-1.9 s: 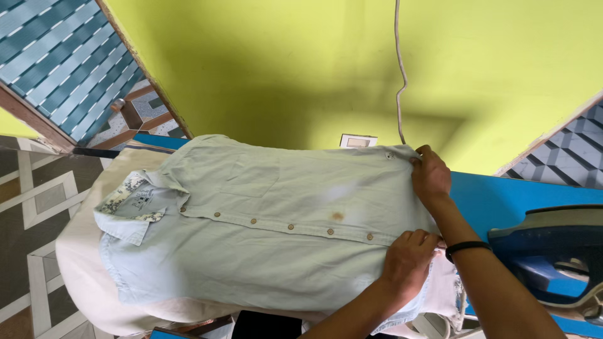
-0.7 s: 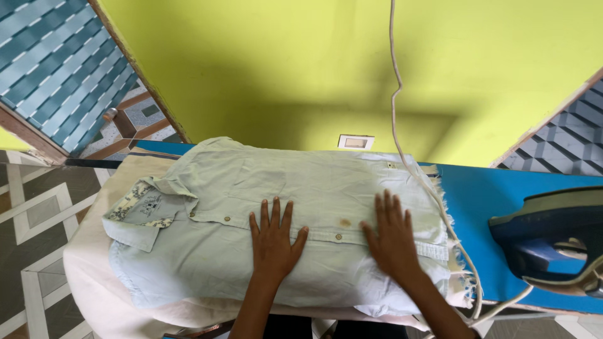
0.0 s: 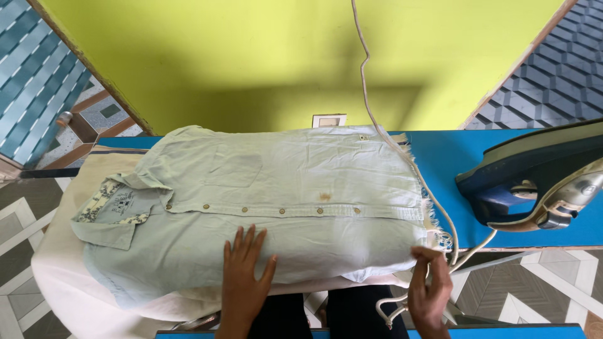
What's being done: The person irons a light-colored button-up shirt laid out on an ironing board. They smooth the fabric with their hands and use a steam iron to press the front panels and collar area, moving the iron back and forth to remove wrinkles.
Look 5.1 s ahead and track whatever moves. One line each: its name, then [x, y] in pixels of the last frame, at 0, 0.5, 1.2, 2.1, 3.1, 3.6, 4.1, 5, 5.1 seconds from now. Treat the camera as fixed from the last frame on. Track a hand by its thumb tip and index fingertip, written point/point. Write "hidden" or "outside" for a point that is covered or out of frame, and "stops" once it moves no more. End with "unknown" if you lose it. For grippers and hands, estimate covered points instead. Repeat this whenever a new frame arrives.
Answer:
left hand: [277, 257]/[264, 229] [285, 274]/[266, 233] [282, 273]/[267, 234] [284, 281]/[268, 235] [289, 275]/[272, 237] stops
right hand: [422, 256]/[415, 249] [355, 273]/[359, 272] [400, 307]/[411, 296] [458, 279]/[455, 275] [372, 255]/[379, 241] [453, 256]/[465, 247] [419, 250]/[435, 237] [384, 261]/[423, 240] [373, 264]/[405, 239]

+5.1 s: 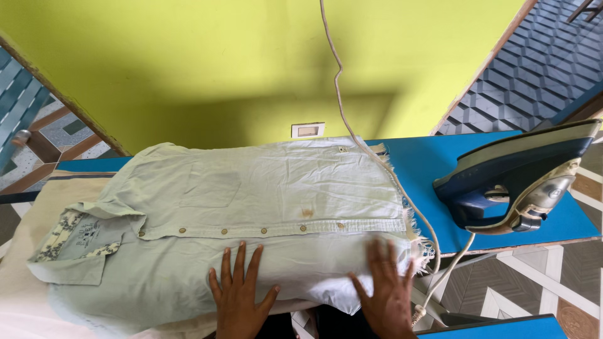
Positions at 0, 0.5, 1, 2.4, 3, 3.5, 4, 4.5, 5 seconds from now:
dark blue steam iron: [511, 181] [507, 198] [458, 134] [189, 211] [184, 203] [273, 196] [268, 193] [194, 187] [215, 188]
left hand: [280, 287]/[260, 243] [277, 276]/[252, 243] [179, 233]/[157, 217] [159, 243]/[122, 221] [161, 238]/[130, 218] [162, 236]/[131, 216] [160, 237]/[128, 218] [168, 239]/[144, 221] [163, 240]/[145, 221]
right hand: [362, 267]/[392, 241] [508, 218]/[533, 214] [457, 158]/[468, 152] [165, 202]/[191, 182] [155, 188]/[175, 173] [255, 186]/[282, 184] [260, 182]/[253, 152] [172, 173]/[162, 148] [200, 175]/[187, 150]

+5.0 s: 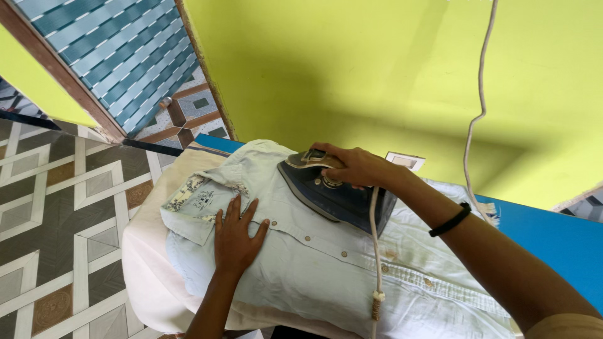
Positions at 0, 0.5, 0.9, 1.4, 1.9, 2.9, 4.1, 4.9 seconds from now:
dark blue steam iron: [334, 191] [441, 230] [445, 238] [378, 226] [436, 242] [462, 234] [471, 217] [397, 243]
right hand: [324, 174]/[315, 146] [440, 226]/[425, 185] [446, 232]/[428, 198] [376, 214]/[359, 183] [429, 235]/[413, 197] [455, 209]/[467, 187] [467, 191]/[479, 174] [390, 232]/[375, 192]

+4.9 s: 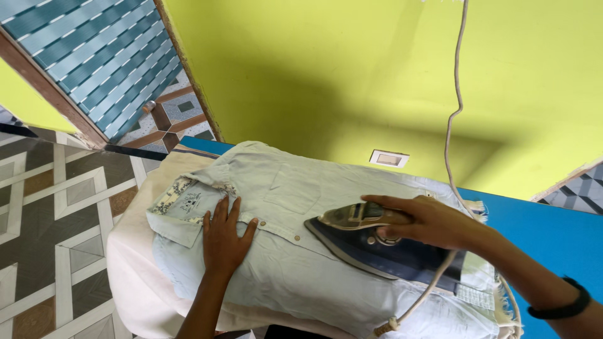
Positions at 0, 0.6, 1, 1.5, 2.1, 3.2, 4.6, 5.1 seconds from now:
dark blue steam iron: [384, 243] [347, 227] [315, 217] [326, 217] [311, 208] [359, 222] [389, 212] [420, 223]
right hand: [378, 232]/[363, 193] [339, 214]/[322, 188] [301, 200]/[298, 174] [314, 200]/[311, 174] [295, 190]/[298, 167] [348, 199]/[351, 178] [377, 189]/[382, 166] [409, 201]/[413, 174]

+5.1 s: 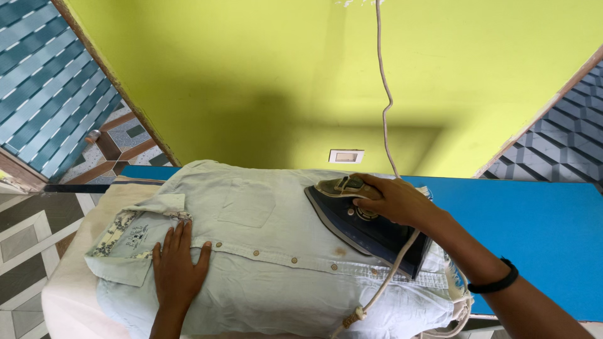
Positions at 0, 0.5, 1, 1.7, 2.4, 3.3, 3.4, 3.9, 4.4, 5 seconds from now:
dark blue steam iron: [367, 220] [376, 223] [378, 218] [401, 215] [345, 235] [389, 223] [386, 222] [359, 213] [416, 210] [417, 211]
right hand: [353, 200]/[356, 174] [366, 205]/[370, 183] [366, 198]/[374, 177] [389, 194]/[398, 175] [335, 229]/[318, 194] [380, 211]/[376, 183] [376, 210]/[370, 182] [350, 198]/[350, 173] [411, 190]/[418, 172] [409, 192]/[416, 172]

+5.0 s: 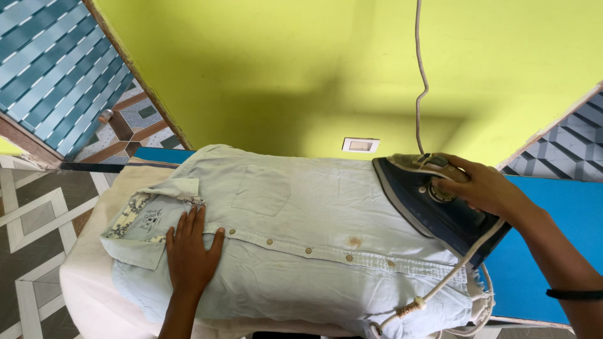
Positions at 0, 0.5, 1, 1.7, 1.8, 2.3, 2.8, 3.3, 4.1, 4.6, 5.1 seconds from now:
dark blue steam iron: [439, 202] [445, 207] [394, 195] [293, 215] [301, 211] [294, 212] [382, 215] [406, 211] [444, 211] [458, 214] [475, 222]
right hand: [431, 182]/[439, 162] [439, 186]/[451, 165] [389, 180]/[397, 154] [283, 207]/[268, 178] [287, 206]/[273, 178] [281, 199]/[279, 170] [376, 193]/[380, 168] [402, 189]/[413, 167] [436, 186]/[447, 166] [453, 188]/[465, 171] [470, 194]/[488, 178]

